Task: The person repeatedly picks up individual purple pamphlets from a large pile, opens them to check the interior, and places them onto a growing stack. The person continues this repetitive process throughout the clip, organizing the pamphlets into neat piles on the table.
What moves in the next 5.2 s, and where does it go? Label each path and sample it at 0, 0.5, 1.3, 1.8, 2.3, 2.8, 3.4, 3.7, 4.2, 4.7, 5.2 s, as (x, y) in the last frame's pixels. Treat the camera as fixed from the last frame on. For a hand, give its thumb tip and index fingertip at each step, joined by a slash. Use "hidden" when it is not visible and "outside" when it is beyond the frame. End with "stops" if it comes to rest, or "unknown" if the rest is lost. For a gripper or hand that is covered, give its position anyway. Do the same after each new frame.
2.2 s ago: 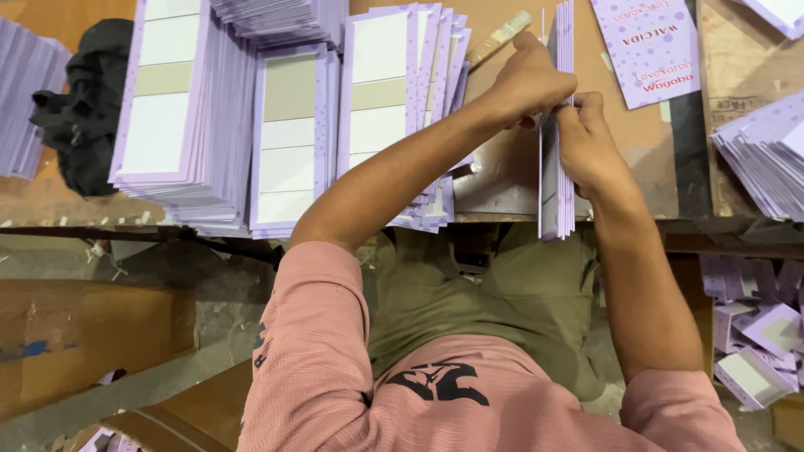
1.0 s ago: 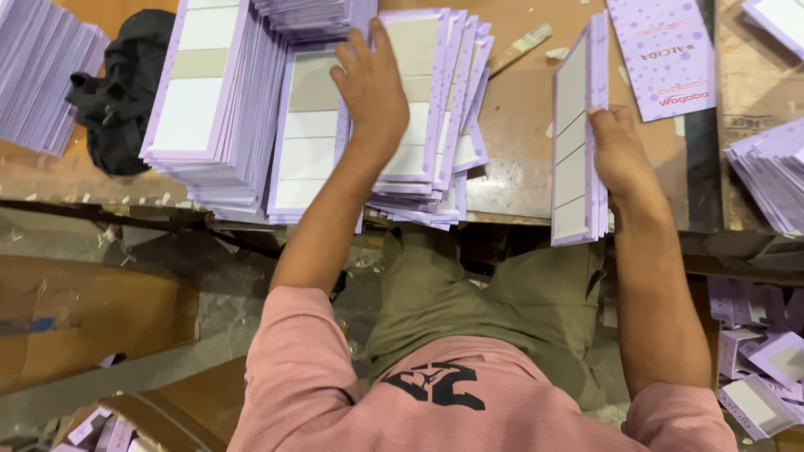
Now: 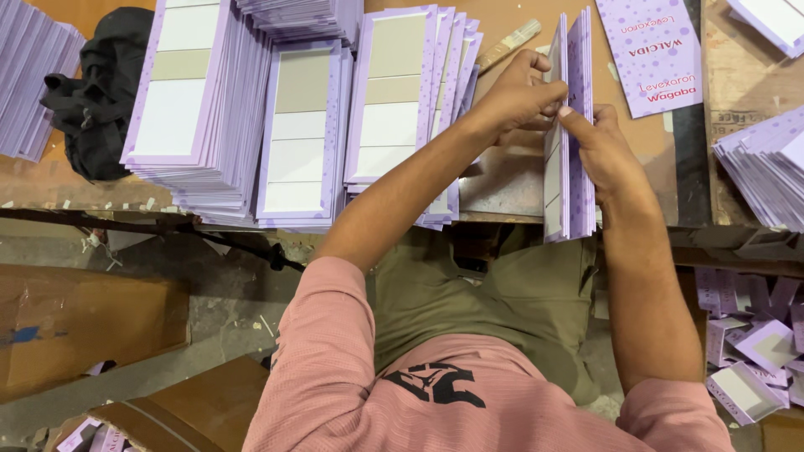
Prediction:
bundle of purple pamphlets: (569, 132) (570, 132) (572, 133) (581, 134) (577, 230) (572, 137) stops
purple pamphlet with white panels: hidden hidden hidden (528, 144) (508, 143) (386, 85) (386, 85) (386, 85) (386, 85) (386, 85) hidden
purple pamphlet with grey stripe: hidden hidden hidden hidden hidden hidden hidden hidden hidden (527, 151) (427, 96)
left hand: (561, 94)/(547, 70) (561, 88)/(546, 62) (571, 79)/(542, 57) (528, 111)/(515, 86) (543, 167)/(547, 116) (517, 81)/(511, 42) (566, 86)/(558, 52) (569, 83)/(559, 54) (576, 81)/(553, 53) (527, 107)/(503, 72) (407, 69)/(382, 10)
right hand: (566, 109)/(574, 109) (564, 110)/(574, 106) (563, 111)/(574, 106) (574, 109)/(580, 107) (569, 146)/(568, 115) (562, 114)/(565, 111) (569, 114)/(582, 106) (567, 114)/(576, 106) (564, 119)/(583, 108) (575, 118)/(574, 112) (568, 120)/(580, 108)

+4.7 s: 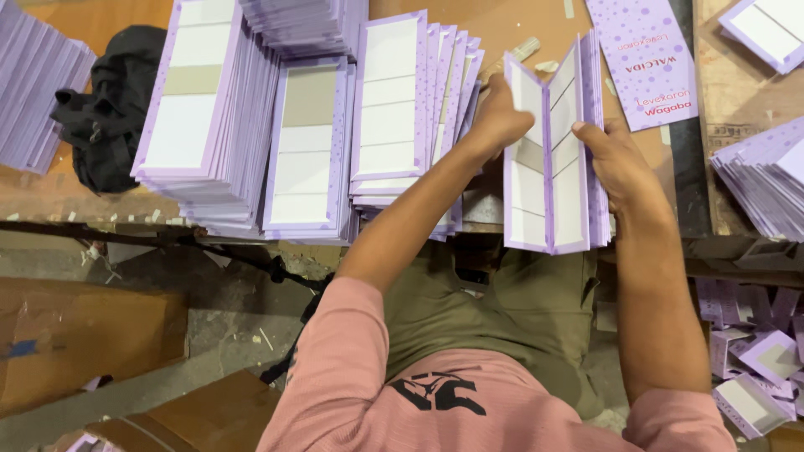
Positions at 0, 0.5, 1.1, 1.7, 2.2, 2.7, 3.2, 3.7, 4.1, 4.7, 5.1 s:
bundle of purple pamphlets: (578, 151) (575, 146) (578, 148) (583, 140) (583, 145) (583, 150) (572, 138) (560, 147) (546, 151) (545, 153) (537, 156)
purple pamphlet with grey stripe: (526, 157) (430, 103) (393, 99) (393, 99) (393, 99) hidden hidden hidden hidden hidden hidden
purple pamphlet with white panels: hidden hidden hidden (530, 128) (481, 157) (390, 97) (389, 86) stops
left hand: (526, 114)/(503, 80) (410, 76)/(386, 20) (553, 114)/(520, 51) (591, 182)/(571, 142) (451, 91)/(443, 93) (359, 67)/(356, 68) (520, 157)/(521, 140) (570, 191)/(559, 162) (556, 183)/(542, 159) (549, 176)/(534, 162) (550, 176)/(534, 164)
right hand: (573, 123)/(572, 119) (566, 125)/(578, 115) (568, 154)/(588, 117) (603, 130)/(601, 113) (578, 147)/(579, 117) (587, 157)/(592, 124) (567, 150)/(582, 115) (586, 126)/(561, 133) (562, 143)/(552, 133) (554, 150)/(561, 142) (542, 149)/(544, 148)

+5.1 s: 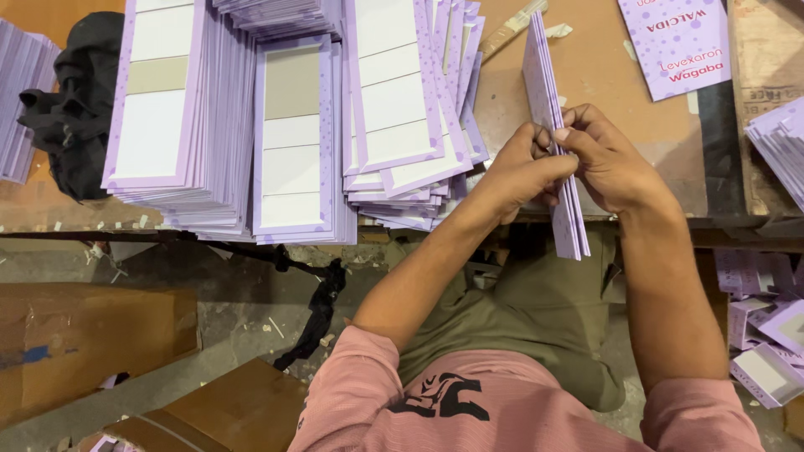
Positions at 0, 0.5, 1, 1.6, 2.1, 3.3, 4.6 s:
bundle of purple pamphlets: (557, 138) (579, 143) (567, 136) (576, 136) (572, 130) (570, 136) (545, 92)
purple pamphlet with grey and white panels: hidden (520, 157) (457, 94) (385, 86) (402, 65) (383, 73) (383, 73)
left hand: (571, 161)/(552, 147) (524, 176)/(504, 162) (436, 105)/(427, 65) (402, 21)/(405, 25) (439, 28)/(439, 37) (569, 88)/(556, 69) (582, 219)/(568, 155)
right hand: (561, 129)/(563, 127) (595, 122)/(595, 115) (581, 123)/(579, 119) (588, 116)/(580, 113) (579, 115)/(576, 112) (575, 119)/(569, 114) (563, 154)/(571, 119)

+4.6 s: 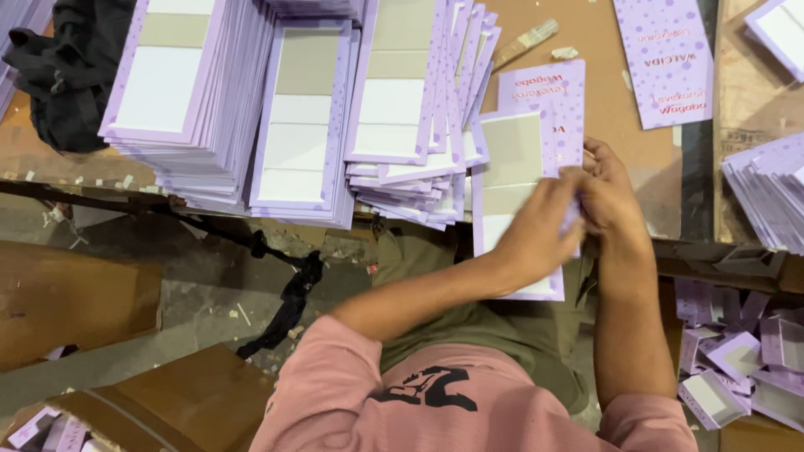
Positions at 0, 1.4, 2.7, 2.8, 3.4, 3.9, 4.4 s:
bundle of purple pamphlets: (550, 107) (586, 151) hidden hidden hidden hidden hidden
purple pamphlet with grey and white panels: (515, 201) (425, 69) (425, 69) (425, 69) hidden hidden hidden
purple pamphlet with grey and white panels: hidden hidden (561, 151) (549, 153) (594, 21) (419, 76) (401, 71)
purple pamphlet with grey and white panels: hidden hidden (588, 156) (599, 162) (620, 183) (639, 160) (539, 254)
left hand: (579, 226)/(572, 164) (583, 157)/(581, 133) (570, 128)/(550, 92) (548, 143)/(536, 96) outside (458, 78)/(461, 84) (496, 228)/(495, 195)
right hand: (562, 166)/(572, 135) (610, 151)/(590, 123) (605, 161)/(597, 125) (626, 165)/(616, 127) (662, 186)/(652, 169) (683, 175)/(679, 154) (587, 206)/(560, 189)

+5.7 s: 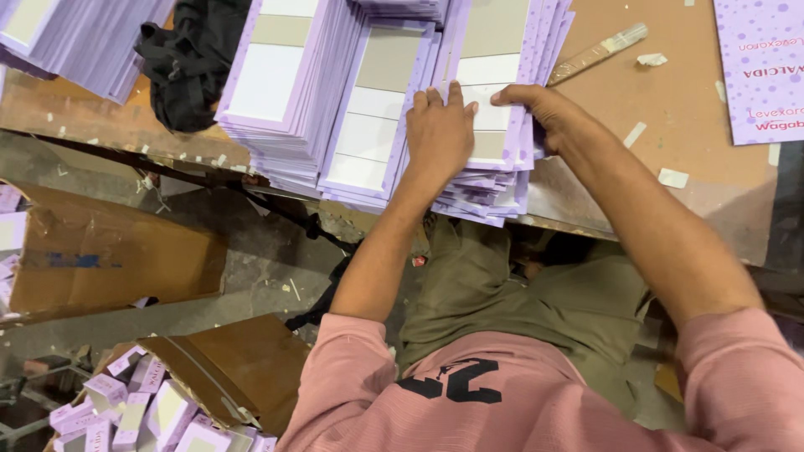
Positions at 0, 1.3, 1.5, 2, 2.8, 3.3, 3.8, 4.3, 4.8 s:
stack of purple pamphlets: (487, 110) (662, 141) (685, 142) (705, 148) (675, 153) outside outside (790, 118) (782, 110)
left hand: (476, 104)/(454, 80) (583, 174)/(622, 81) (570, 184)/(628, 100) (565, 174)/(623, 111) (564, 222)/(531, 198) (656, 180)/(630, 90) (646, 199)/(622, 82) (623, 208)/(619, 87) (627, 204)/(624, 74)
right hand: (496, 100)/(493, 104) (652, 182)/(658, 86) (638, 204)/(656, 105) (624, 212)/(650, 116) (631, 205)/(643, 125) (673, 208)/(706, 133) (648, 189)/(682, 129) (626, 206)/(631, 179) (638, 222)/(649, 181)

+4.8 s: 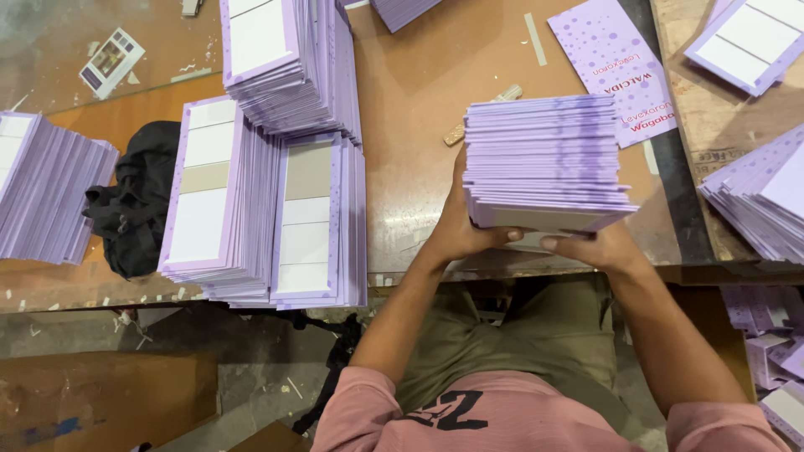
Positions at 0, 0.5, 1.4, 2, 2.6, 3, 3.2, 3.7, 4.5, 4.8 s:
stack of purple pamphlets: (543, 169) (536, 161) (566, 143) (522, 172) (513, 178) (512, 175) (512, 176) (508, 180) (378, 212) (294, 245)
left hand: (522, 234)/(479, 133) (521, 227)/(478, 144) (508, 207)/(485, 133) (503, 216)/(496, 148) (506, 220)/(490, 144) (502, 209)/(490, 150) (502, 203)/(492, 158) (485, 214)/(486, 165) (344, 254)/(337, 218) (250, 332)/(264, 289)
right hand: (547, 241)/(542, 204) (524, 228)/(530, 198) (538, 197)/(523, 197) (627, 160)/(652, 122) (653, 132)/(602, 107) (633, 131)/(576, 121) (641, 138)/(580, 127) (648, 146)/(591, 124) (392, 193)/(387, 191) (294, 210)/(292, 215)

